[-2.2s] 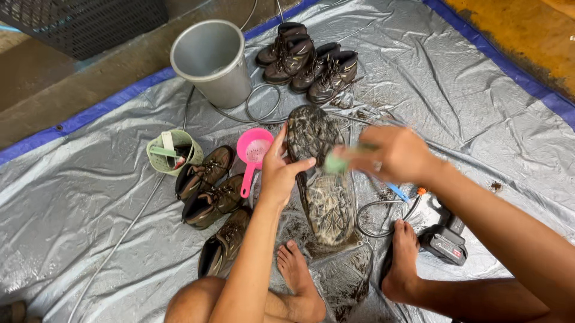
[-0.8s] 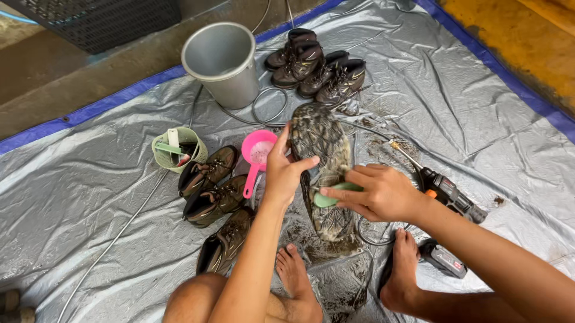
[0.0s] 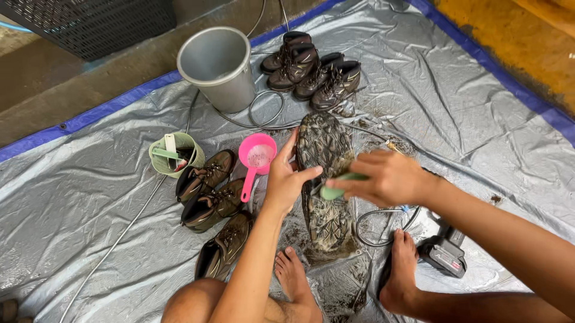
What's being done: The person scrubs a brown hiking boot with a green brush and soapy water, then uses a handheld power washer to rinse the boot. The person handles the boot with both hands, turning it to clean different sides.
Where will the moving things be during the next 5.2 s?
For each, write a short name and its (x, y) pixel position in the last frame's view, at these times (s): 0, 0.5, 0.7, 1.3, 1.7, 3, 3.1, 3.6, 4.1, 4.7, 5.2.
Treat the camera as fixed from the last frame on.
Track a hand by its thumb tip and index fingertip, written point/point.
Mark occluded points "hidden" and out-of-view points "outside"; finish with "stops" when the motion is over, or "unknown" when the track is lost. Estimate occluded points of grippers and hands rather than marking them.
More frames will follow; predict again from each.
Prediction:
brown hiking boot with muddy sole: (324, 179) (324, 177) (327, 172) (334, 178) (330, 177) (324, 189) (329, 189) (332, 190) (333, 188) (334, 198) (333, 194)
green scrub brush: (341, 186) (341, 177) (360, 137) (362, 145) (339, 167) (335, 180) (337, 202) (343, 181) (351, 175) (353, 184) (350, 194)
left hand: (322, 169)/(293, 128) (323, 167)/(294, 126) (323, 160)/(291, 122) (310, 139)/(303, 128) (311, 139)/(303, 127) (310, 152)/(298, 146) (310, 150)/(300, 145) (314, 149)/(304, 142) (315, 146)/(306, 137) (317, 155)/(309, 145) (316, 150)/(308, 137)
right hand: (339, 194)/(332, 185) (340, 184)/(327, 176) (352, 154)/(353, 125) (358, 159)/(357, 126) (341, 178)/(330, 161) (334, 188)/(337, 175) (334, 200)/(336, 187) (347, 188)/(348, 175) (356, 179)/(359, 163) (356, 190)/(353, 181) (354, 191)/(349, 179)

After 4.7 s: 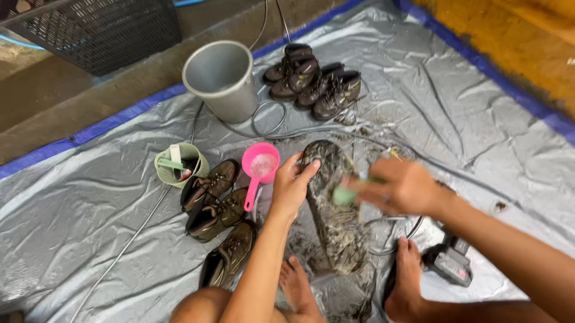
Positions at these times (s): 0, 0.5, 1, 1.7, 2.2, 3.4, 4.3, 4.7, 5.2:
brown hiking boot with muddy sole: (334, 205) (333, 200) (330, 199) (338, 190) (341, 196) (318, 164) (322, 161) (320, 169) (322, 172)
green scrub brush: (352, 190) (350, 200) (346, 187) (341, 170) (369, 155) (359, 141) (342, 177) (357, 141) (350, 138)
left hand: (317, 162)/(310, 151) (317, 157)/(309, 144) (317, 157)/(309, 144) (320, 158)/(310, 145) (331, 166)/(324, 150) (327, 188)/(300, 141) (326, 197)/(301, 145) (324, 198)/(299, 149) (327, 200)/(303, 151)
right hand: (356, 196)/(352, 187) (353, 197)/(349, 185) (347, 195)/(335, 181) (339, 180)/(334, 163) (351, 173)/(358, 171) (364, 150)/(360, 137) (348, 184)/(343, 177) (364, 150)/(355, 137) (353, 148)/(348, 133)

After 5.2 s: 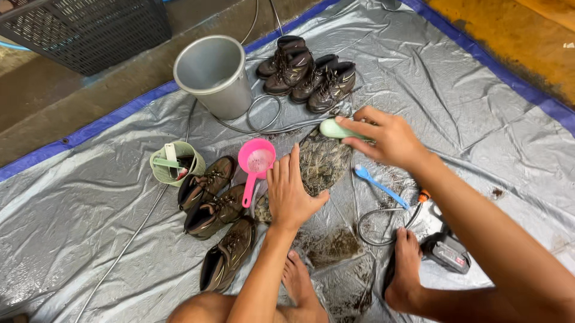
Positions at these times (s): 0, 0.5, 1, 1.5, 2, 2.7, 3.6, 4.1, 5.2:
brown hiking boot with muddy sole: (316, 165) (322, 169) (324, 175) (328, 175) (327, 171) (313, 161) (318, 159) (319, 160) (325, 156)
green scrub brush: (342, 130) (344, 124) (342, 139) (346, 139) (359, 129) (347, 151) (347, 148) (354, 157) (378, 127)
left hand: (322, 194)/(296, 145) (325, 198)/(303, 150) (326, 201)/(305, 150) (332, 202)/(312, 151) (330, 200)/(308, 149) (324, 193)/(287, 146) (325, 190)/(296, 142) (326, 192)/(294, 143) (330, 189)/(298, 135)
right hand: (346, 140)/(340, 125) (346, 134)/(342, 116) (344, 147)/(339, 134) (351, 147)/(345, 133) (360, 140)/(359, 122) (344, 162)/(351, 140) (344, 160)/(353, 137) (354, 171)/(355, 153) (384, 141)/(378, 130)

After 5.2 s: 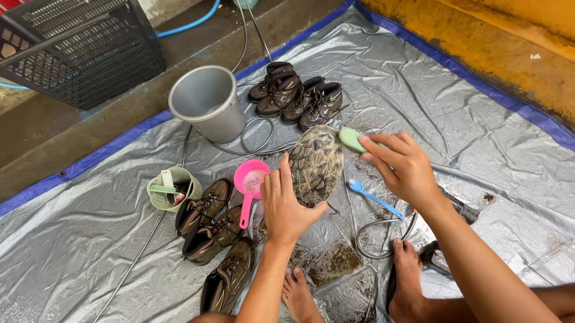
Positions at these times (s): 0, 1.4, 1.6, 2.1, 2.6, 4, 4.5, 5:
brown hiking boot with muddy sole: (313, 171) (320, 182) (320, 179) (319, 180) (320, 176) (318, 182) stops
green scrub brush: (358, 142) (324, 152) (339, 131) (339, 136) (350, 132) (346, 181) (342, 186) (342, 179)
left hand: (320, 203)/(285, 153) (326, 210)/(297, 157) (324, 210)/(296, 158) (324, 212)/(295, 158) (324, 211)/(295, 155) (323, 218)/(299, 160) (322, 213)/(296, 156) (323, 213)/(293, 158)
right hand: (365, 154)/(359, 144) (337, 158)/(328, 152) (353, 137)/(343, 133) (349, 144)/(341, 141) (362, 138)/(349, 136) (359, 185)/(348, 184) (359, 191)/(347, 190) (361, 180)/(353, 180)

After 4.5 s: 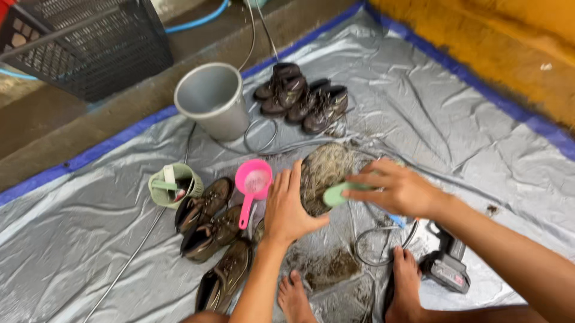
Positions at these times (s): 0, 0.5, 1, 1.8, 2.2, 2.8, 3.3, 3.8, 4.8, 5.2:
brown hiking boot with muddy sole: (319, 182) (318, 184) (322, 183) (330, 194) (326, 188) (325, 196) (319, 188) (327, 189) (326, 199) (305, 186)
green scrub brush: (344, 192) (345, 185) (352, 159) (340, 162) (344, 163) (328, 160) (329, 158) (339, 167) (338, 161) (325, 163)
left hand: (324, 219)/(299, 161) (324, 218)/(296, 162) (328, 215)/(300, 158) (333, 224)/(309, 167) (329, 221)/(306, 164) (330, 227)/(307, 169) (324, 220)/(297, 164) (329, 224)/(305, 167) (338, 223)/(302, 170) (327, 209)/(279, 157)
right hand: (361, 198)/(349, 196) (364, 187)/(356, 187) (368, 165)/(357, 165) (355, 162)/(344, 161) (351, 175)/(344, 170) (330, 169)/(325, 163) (345, 163)/(330, 165) (356, 171)/(346, 172) (351, 176)/(349, 163) (329, 181)/(325, 171)

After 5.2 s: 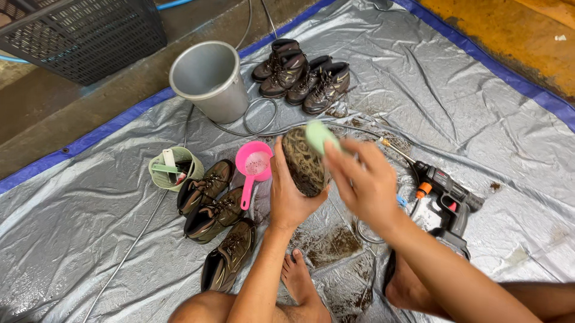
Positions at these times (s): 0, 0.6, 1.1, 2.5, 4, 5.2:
brown hiking boot with muddy sole: (304, 164) (300, 161) (296, 149) (316, 154) (336, 144) (324, 137)
green scrub brush: (324, 140) (310, 121) (316, 113) (345, 117) (334, 137) (336, 137)
left hand: (327, 187)/(276, 134) (316, 189)/(274, 130) (303, 185)/(265, 128) (323, 192)/(288, 140) (321, 193)/(307, 147) (316, 183)/(288, 139)
right hand: (329, 158)/(324, 148) (316, 142)/(311, 128) (323, 129)/(320, 120) (346, 127)/(340, 112) (335, 145)/(326, 143) (331, 180)/(326, 182)

